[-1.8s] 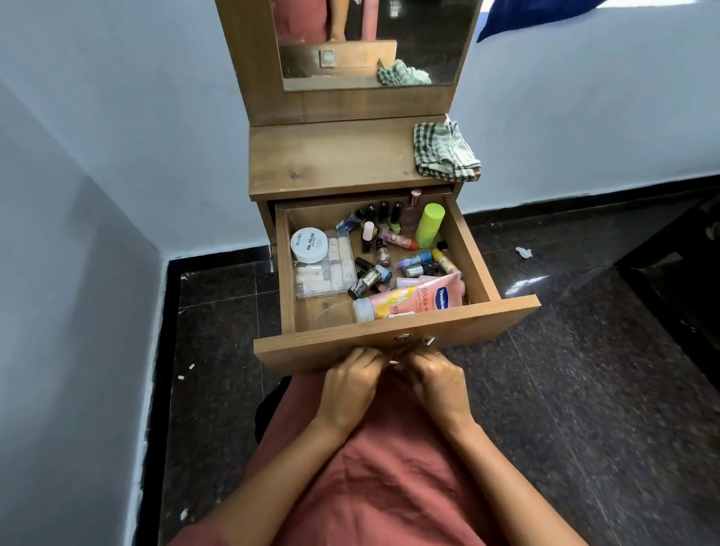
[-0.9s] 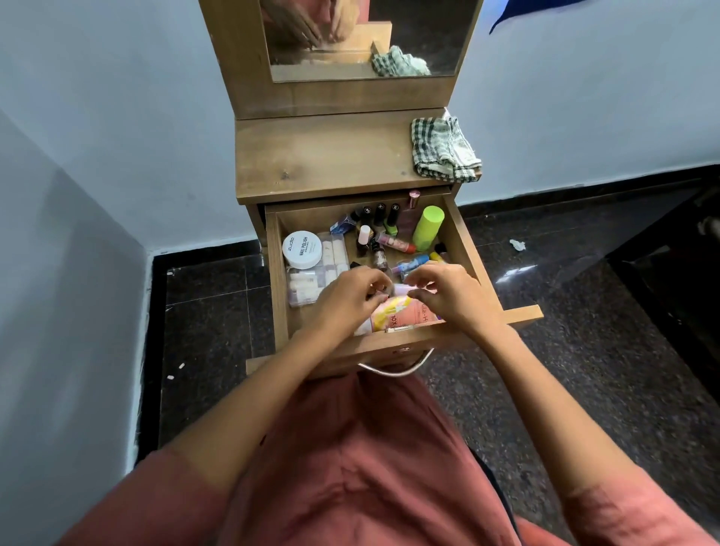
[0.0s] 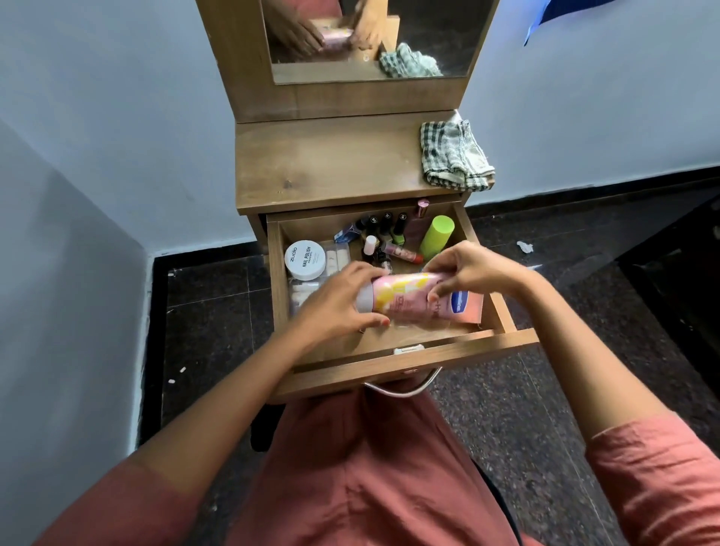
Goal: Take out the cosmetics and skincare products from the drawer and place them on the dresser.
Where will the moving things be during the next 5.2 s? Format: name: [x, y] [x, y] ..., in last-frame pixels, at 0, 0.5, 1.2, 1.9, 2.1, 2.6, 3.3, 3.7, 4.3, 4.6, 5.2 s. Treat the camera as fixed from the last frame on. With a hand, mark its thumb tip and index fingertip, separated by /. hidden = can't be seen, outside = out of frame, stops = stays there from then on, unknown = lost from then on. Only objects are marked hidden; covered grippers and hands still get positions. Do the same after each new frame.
pink Vaseline lotion tube: [419, 297] [369, 176] [338, 113] [349, 115] stops
pink bottle with white cap: [426, 302] [426, 302] [426, 302] [426, 302] [426, 302] [427, 312] [405, 217] [329, 112] [262, 88] [270, 87] [270, 88]
left hand: [388, 318]/[388, 270] [335, 198]/[318, 162] [312, 111]/[299, 101] [321, 136]/[323, 122] [382, 220]/[391, 213] [406, 300]/[408, 294] [378, 211]/[390, 188] [331, 104]/[316, 82] [263, 84]/[256, 77] [261, 91]/[256, 81] [261, 107]/[254, 97]
right hand: [431, 301]/[421, 281] [403, 211]/[394, 145] [377, 129]/[373, 115] [401, 149]/[391, 146] [412, 216]/[400, 214] [431, 310]/[425, 296] [414, 231]/[407, 206] [327, 125]/[337, 108] [269, 89]/[274, 88] [273, 89]/[283, 81] [301, 107]/[299, 92]

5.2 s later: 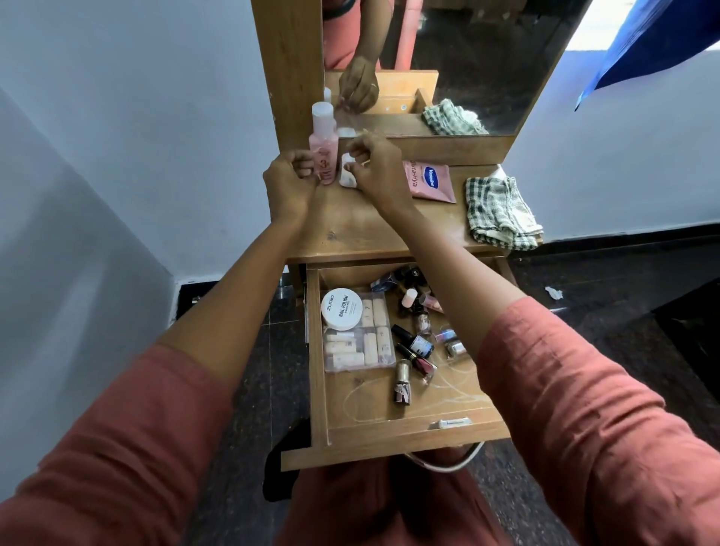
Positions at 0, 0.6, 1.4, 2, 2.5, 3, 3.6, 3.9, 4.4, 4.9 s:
gold nail polish with grey cap: [403, 383] [403, 383] [411, 378] [393, 277] [374, 201] [376, 189] [389, 188] [391, 190] stops
dark red nail polish with black cap: [416, 360] [416, 360] [432, 373] [431, 268] [403, 201] [395, 193] [409, 192] [411, 193] stops
left hand: [315, 167]/[308, 156] [393, 349]/[393, 348] [420, 385]/[398, 379] [406, 283]/[395, 269] [381, 207]/[373, 194] [376, 200]/[371, 186] [386, 209]/[383, 194] [385, 206]/[385, 191] [387, 212]/[392, 197] [417, 316]/[417, 317]
right hand: [353, 167]/[352, 153] [417, 337]/[409, 333] [432, 380]/[430, 368] [422, 287]/[426, 263] [397, 217]/[402, 198] [400, 210]/[394, 189] [417, 211]/[406, 190] [432, 204]/[417, 188] [439, 220]/[432, 212] [479, 328]/[461, 326]

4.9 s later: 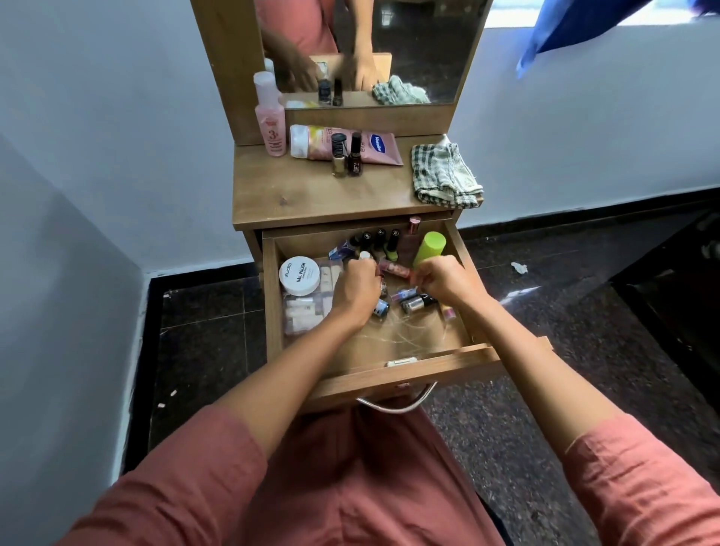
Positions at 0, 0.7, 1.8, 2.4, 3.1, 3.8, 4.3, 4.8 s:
pink glitter nail polish with grey cap: hidden hidden [331, 174] [311, 156] stops
silver nail polish with grey cap: [417, 303] [419, 310] [353, 180] [326, 154] stops
dark nail polish with pale pink cap: [364, 257] [364, 257] [364, 257] [364, 257] [364, 257] [364, 257] [362, 266] [361, 237]
black polish bottle with light blue label: [380, 307] [380, 307] [380, 307] [380, 307] [380, 307] [380, 307] [361, 302] [387, 269]
left hand: [370, 273]/[371, 276] [384, 281]/[383, 282] [337, 184]/[326, 169] [310, 166]/[306, 148] [313, 167]/[306, 148] [336, 247]/[345, 233] [362, 265]/[362, 255] [360, 231]/[358, 217]
right hand: [428, 281]/[412, 282] [429, 309]/[419, 295] [359, 187]/[354, 164] [329, 152]/[319, 132] [334, 151]/[324, 122] [374, 241]/[366, 237] [361, 304]/[371, 292] [384, 264]/[385, 246]

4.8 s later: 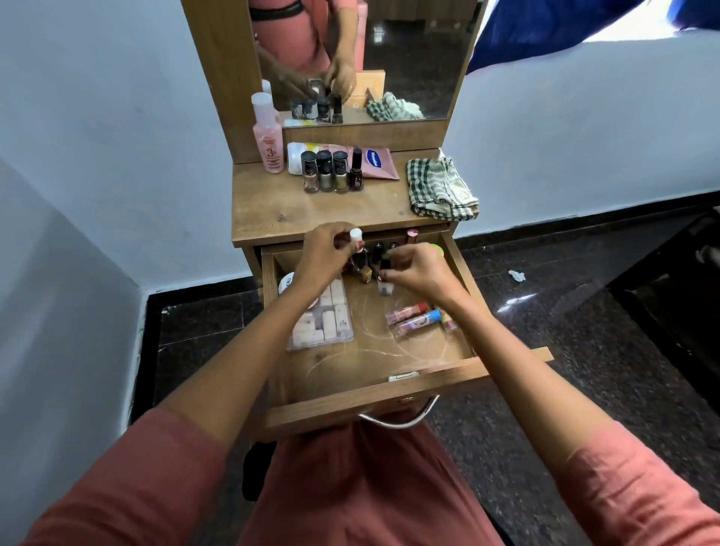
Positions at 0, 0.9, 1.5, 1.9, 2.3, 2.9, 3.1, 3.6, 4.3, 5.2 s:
dark nail polish with pale pink cap: [358, 248] [373, 165] stops
black polish bottle with light blue label: [385, 278] [388, 165] stops
red lip balm tube: [407, 312] [407, 312] [407, 312] [407, 312] [403, 315] [379, 275] [371, 246] [315, 183] [311, 174] [312, 167]
blue lip balm tube: [419, 322] [419, 322] [419, 322] [419, 322] [414, 323] [404, 293] [392, 253] [334, 180] [324, 172] [326, 166]
left hand: [357, 241]/[355, 227] [374, 154]/[376, 142] [367, 152]/[376, 142] [391, 261]/[406, 255] [390, 322]/[391, 310] [382, 282]/[386, 274] [368, 237]/[368, 230] [316, 168]/[310, 152] [312, 195]/[306, 182] [372, 263]/[381, 256]
right hand: [381, 274]/[382, 256] [392, 163]/[386, 153] [401, 170]/[399, 149] [417, 255]/[405, 253] [430, 320]/[420, 310] [411, 303]/[409, 291] [398, 261]/[396, 253] [333, 193]/[336, 184] [330, 190]/[331, 182] [418, 249]/[413, 245]

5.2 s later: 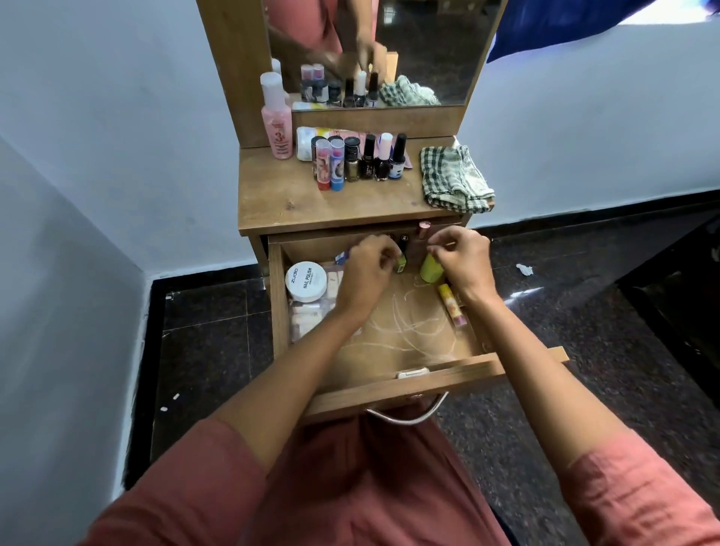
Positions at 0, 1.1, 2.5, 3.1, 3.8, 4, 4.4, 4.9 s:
yellow lip balm tube: [452, 305] [443, 302] [369, 173] [356, 167] stops
small brown nail polish with black cap: hidden [458, 282] [389, 177] [371, 172] stops
left hand: [386, 260]/[396, 253] [433, 335]/[437, 337] [372, 156]/[375, 143] [359, 151]/[360, 138] [371, 180]/[377, 175] [362, 224]/[369, 221] [361, 265]/[374, 235] [368, 256]/[372, 239]
right hand: [434, 247]/[429, 243] [466, 290]/[459, 286] [389, 180]/[389, 172] [383, 169]/[371, 162] [388, 190]/[383, 182] [390, 220]/[384, 215] [380, 257]/[375, 232] [381, 254]/[379, 235]

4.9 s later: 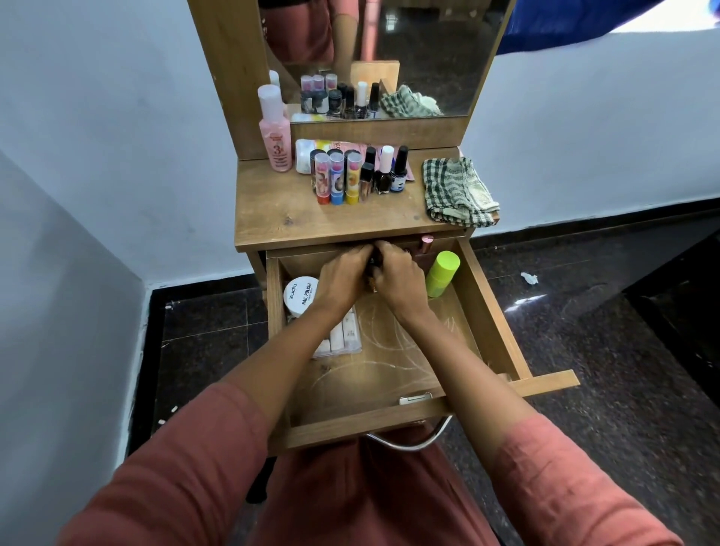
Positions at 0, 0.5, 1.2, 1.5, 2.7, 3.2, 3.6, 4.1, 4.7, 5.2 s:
blue nail polish with dark cap: hidden [358, 264] [370, 271] [369, 252] [384, 179] [384, 177] [384, 176] [384, 176] [384, 176] hidden
yellow nail polish with black cap: [374, 270] [376, 279] [391, 287] [400, 277] [399, 184] [402, 186] [402, 186] [402, 186] [402, 186] hidden
beige nail polish with black cap: [389, 268] [389, 268] [389, 268] [389, 268] [389, 268] [389, 268] [389, 268] [392, 274] [408, 225] [418, 188]
green nail polish with black cap: [403, 269] [403, 269] [403, 269] [403, 269] [403, 269] [403, 269] [403, 269] [402, 275] [426, 227] [428, 192]
left hand: [366, 267]/[370, 251] [358, 272]/[359, 266] [361, 270]/[368, 263] [371, 254]/[375, 240] [385, 152]/[386, 137] [384, 172]/[391, 161] [387, 264]/[396, 248] [386, 263]/[393, 250] [403, 202]/[417, 191] [424, 150]/[433, 137]
right hand: [379, 266]/[377, 246] [376, 271]/[380, 263] [399, 281]/[393, 263] [407, 259]/[406, 243] [400, 163]/[399, 150] [429, 190]/[426, 183] [411, 266]/[399, 247] [413, 264]/[401, 254] [435, 203]/[433, 188] [441, 166]/[440, 152]

